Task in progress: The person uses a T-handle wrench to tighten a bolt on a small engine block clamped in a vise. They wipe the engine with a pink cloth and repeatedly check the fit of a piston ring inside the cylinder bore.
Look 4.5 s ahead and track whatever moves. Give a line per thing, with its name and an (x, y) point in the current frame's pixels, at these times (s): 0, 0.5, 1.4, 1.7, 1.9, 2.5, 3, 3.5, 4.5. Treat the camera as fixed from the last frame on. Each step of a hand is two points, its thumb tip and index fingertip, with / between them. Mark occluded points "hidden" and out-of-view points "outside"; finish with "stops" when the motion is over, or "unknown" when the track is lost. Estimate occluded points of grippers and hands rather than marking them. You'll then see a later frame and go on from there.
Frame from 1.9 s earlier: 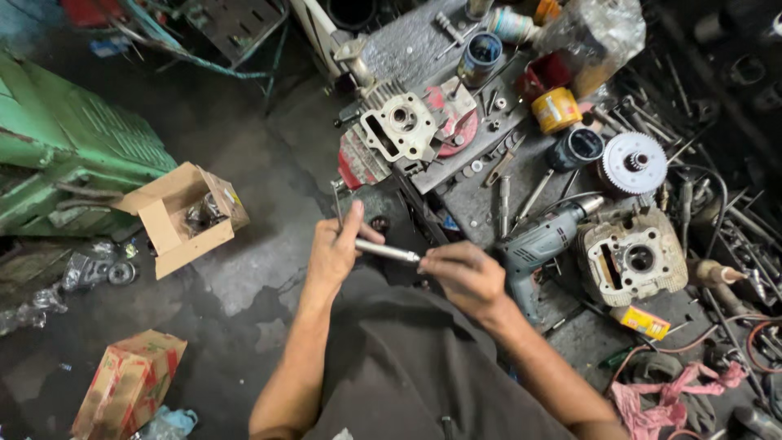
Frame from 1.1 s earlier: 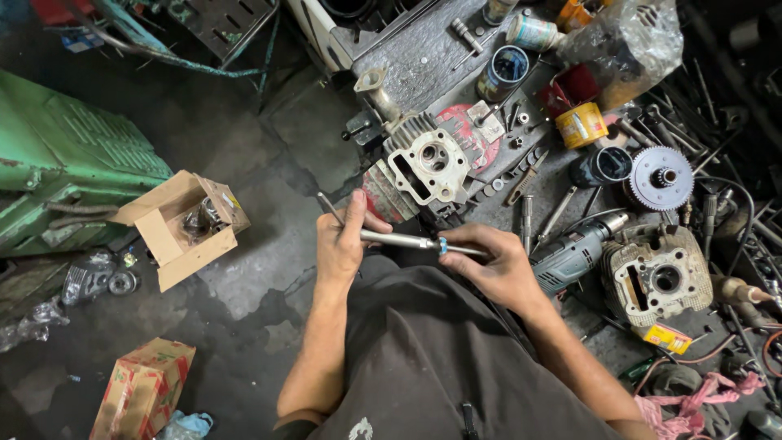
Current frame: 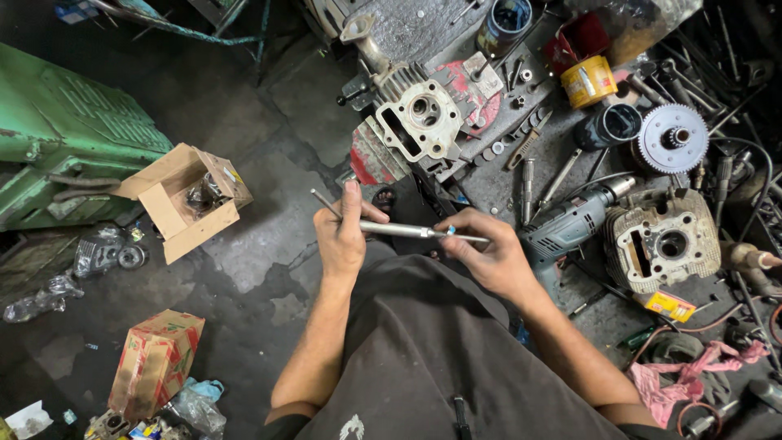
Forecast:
steel T-handle wrench with blue tip: (397, 230) (414, 239) (408, 243) (396, 246) (391, 247) (390, 245) (389, 251) (395, 249) (409, 266)
left hand: (348, 184)/(379, 215) (380, 193)/(403, 221) (363, 202)/(394, 232) (353, 207)/(385, 233) (347, 209)/(380, 234) (352, 207)/(382, 231) (361, 208)/(379, 235) (366, 207)/(385, 233) (386, 225)/(400, 247)
right hand: (448, 238)/(442, 229) (464, 251)/(468, 242) (480, 217)/(446, 219) (464, 220)/(423, 224) (455, 220)/(417, 225) (457, 213)/(411, 224) (430, 251)/(424, 243) (425, 273)/(428, 233) (429, 286)/(438, 264)

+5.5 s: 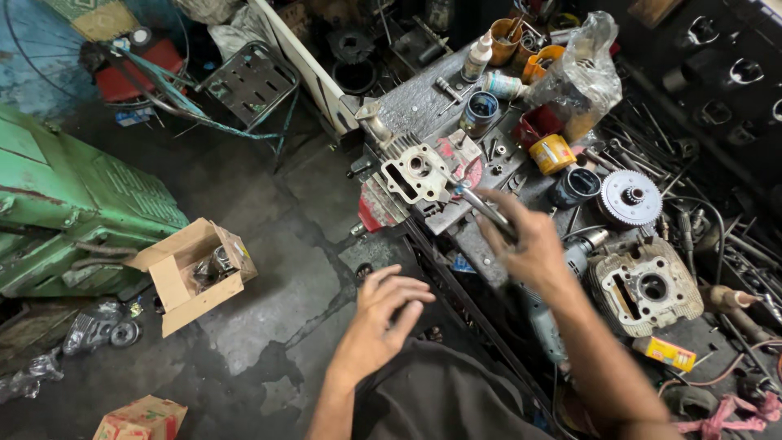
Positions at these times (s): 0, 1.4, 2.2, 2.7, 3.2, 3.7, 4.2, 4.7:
steel T-handle wrench with blue tip: (486, 210) (377, 121) (398, 116) (397, 146) (403, 146) (413, 162) (401, 125) (390, 149)
left hand: (421, 308)/(427, 299) (351, 110)/(361, 101) (400, 136)/(388, 151) (361, 156)/(346, 124) (468, 101)/(477, 95) (377, 138)/(375, 143) (395, 148)/(394, 156) (333, 162)/(339, 144)
right hand: (483, 221)/(481, 198) (370, 116)/(377, 120) (427, 142)/(398, 116) (408, 159)/(403, 152) (415, 139)/(408, 140) (475, 174)/(480, 152) (487, 139)/(487, 128) (399, 162)/(378, 140)

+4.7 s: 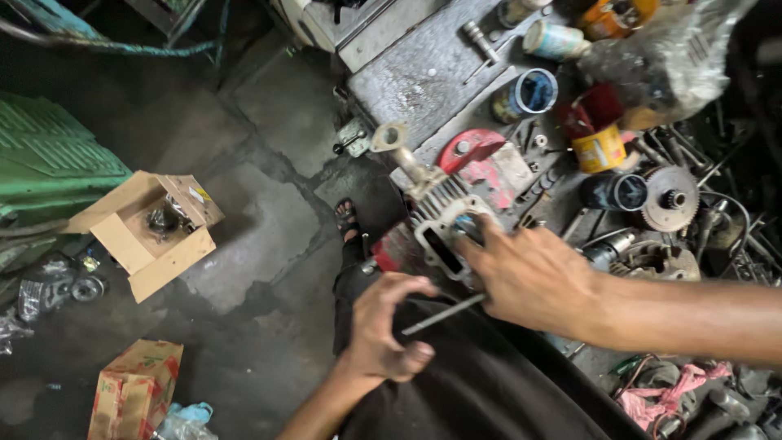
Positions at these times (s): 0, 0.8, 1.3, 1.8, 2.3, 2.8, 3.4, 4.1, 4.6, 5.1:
steel T-handle wrench with blue tip: (479, 251) (496, 267) (496, 277) (495, 279) (490, 278) (500, 283) (505, 297) hidden hidden (483, 304)
steel vise handle rod: (367, 254) (367, 254) (367, 254) (364, 263) (347, 252) (331, 252) stops
left hand: (432, 339)/(421, 277) (561, 207)/(505, 212) (428, 322)/(414, 329) (328, 220)/(365, 200) (269, 202)/(301, 162) (285, 188)/(308, 162) (488, 365)/(469, 362) (493, 245)/(490, 169) (563, 305)/(483, 296) (457, 381)/(444, 357)
right hand: (496, 280)/(455, 225) (578, 274)/(581, 223) (525, 316)/(539, 281) (509, 313)/(505, 262) (497, 309)/(496, 257) (502, 312)/(491, 242) (542, 334)/(508, 291) (474, 279)/(466, 248) (603, 295)/(606, 256) (502, 329)/(465, 283)

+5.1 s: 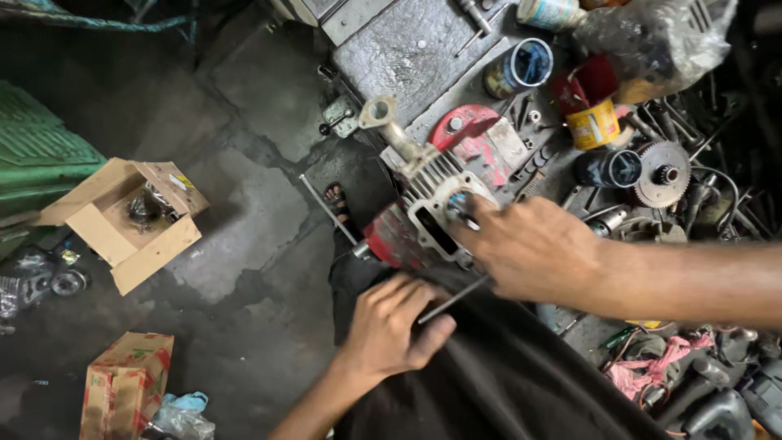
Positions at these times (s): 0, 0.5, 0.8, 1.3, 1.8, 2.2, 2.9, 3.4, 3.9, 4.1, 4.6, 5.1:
steel T-handle wrench with blue tip: (479, 238) (497, 236) (499, 240) (477, 246) (494, 251) (539, 267) (485, 245) (502, 257) (479, 263) (480, 253) (520, 263) (711, 289)
left hand: (454, 315)/(440, 294) (597, 197)/(573, 159) (587, 175)/(523, 181) (457, 322)/(436, 272) (593, 196)/(566, 165) (548, 254)/(484, 267) (465, 289)/(457, 237) (622, 192)/(566, 180) (462, 347)/(444, 302) (456, 343)/(424, 267) (588, 249)/(575, 232) (276, 207)/(279, 208)
right hand: (499, 261)/(460, 219) (497, 216)/(483, 237) (563, 242)/(541, 226) (503, 283)/(467, 234) (498, 249)/(470, 226) (610, 249)/(602, 225) (504, 284)/(482, 248) (579, 268)/(541, 237) (511, 305)/(475, 254) (506, 306)/(476, 260) (525, 256)/(486, 245) (731, 365)/(683, 337)

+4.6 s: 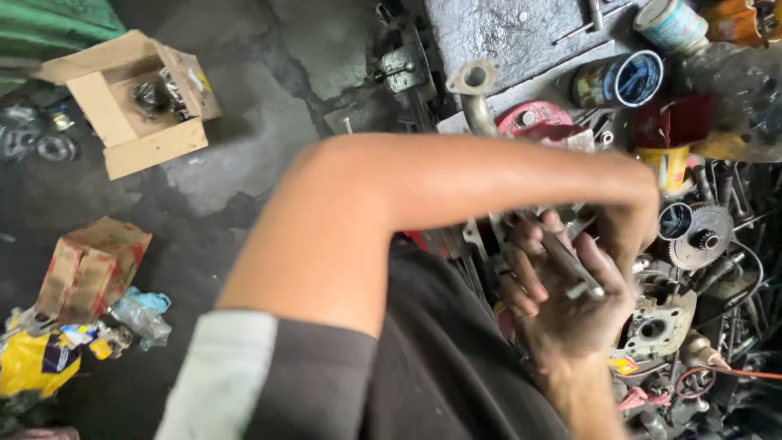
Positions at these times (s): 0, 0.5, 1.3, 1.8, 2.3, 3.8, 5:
steel T-handle wrench with blue tip: (565, 257) (735, 326) (612, 268) (554, 269) (541, 253) (536, 254) (535, 260)
left hand: (636, 265)/(620, 245) (321, 116)/(322, 119) (365, 297)/(359, 290) (365, 299)/(350, 283) (382, 258)/(381, 246) (514, 348)/(466, 342) (566, 320)/(507, 302)
right hand: (595, 249)/(553, 225) (749, 420)/(702, 379) (638, 309)/(637, 289) (597, 329)/(610, 302) (596, 315)/(587, 262) (604, 313)/(618, 262) (644, 329)/(658, 284)

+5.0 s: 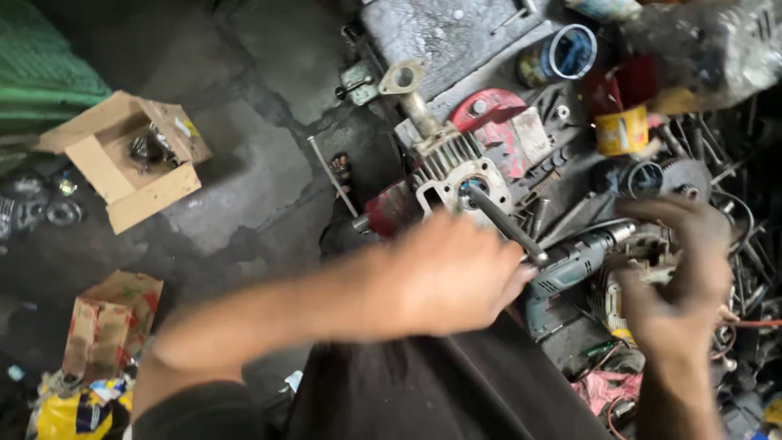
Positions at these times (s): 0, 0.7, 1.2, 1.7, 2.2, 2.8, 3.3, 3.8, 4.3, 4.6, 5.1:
steel T-handle wrench with blue tip: (506, 225) (520, 240) (531, 252) (561, 234) (562, 205) (546, 209) (546, 209) (546, 209) (546, 209) (546, 209) hidden
pink cloth: (608, 391) (608, 391) (608, 391) (608, 391) (608, 391) (598, 403) outside (464, 399) (571, 412) (500, 184) (568, 207)
left hand: (529, 269)/(476, 265) (563, 191)/(560, 64) (643, 134)/(640, 114) (303, 217)/(296, 218) (353, 248)/(350, 263) (435, 298)/(437, 295) (491, 392)/(514, 382) (521, 392)/(509, 374) (448, 420)/(472, 399) (456, 394)/(449, 385) (434, 342)/(432, 345)
right hand: (605, 264)/(608, 218) (491, 227)/(482, 223) (668, 361)/(630, 303) (550, 262)/(542, 257) (551, 241)/(571, 229) (585, 412)/(613, 420) outside (448, 436)/(458, 418) outside (502, 258)/(498, 227) (573, 234)/(578, 203)

